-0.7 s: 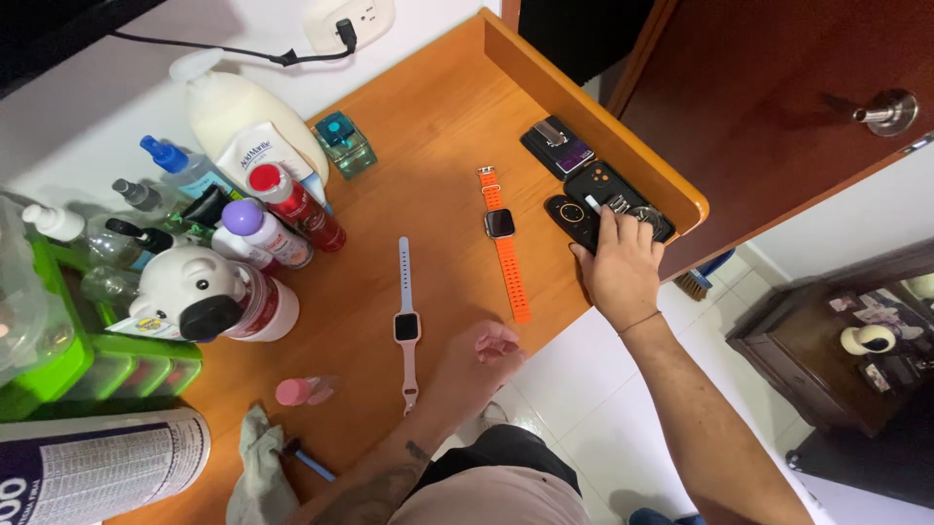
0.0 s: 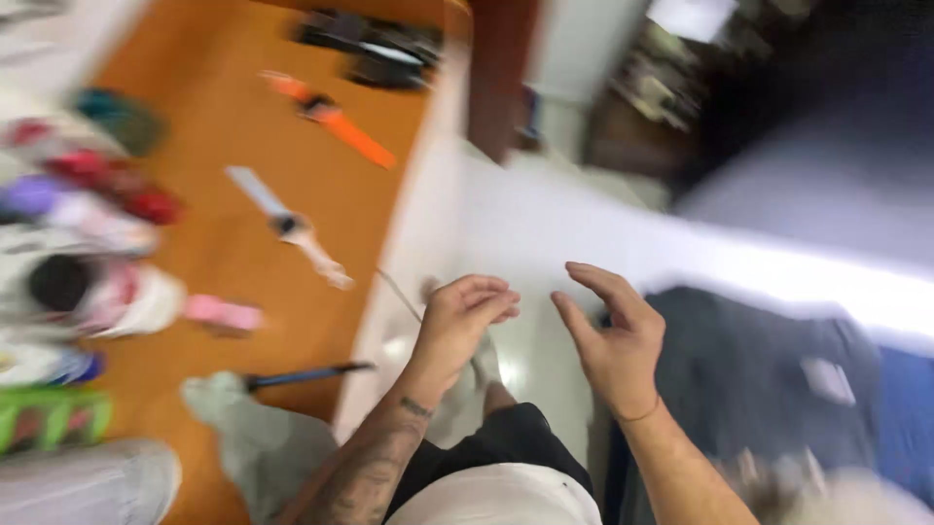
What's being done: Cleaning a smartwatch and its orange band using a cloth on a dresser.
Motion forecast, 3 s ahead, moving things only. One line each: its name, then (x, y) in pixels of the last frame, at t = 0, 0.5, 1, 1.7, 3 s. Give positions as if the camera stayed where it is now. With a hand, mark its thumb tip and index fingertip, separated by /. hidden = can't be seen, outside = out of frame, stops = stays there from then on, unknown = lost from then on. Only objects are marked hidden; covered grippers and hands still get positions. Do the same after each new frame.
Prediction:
left hand: (506, 298)/(507, 291) outside outside outside outside
right hand: (558, 302)/(574, 275) outside outside outside outside

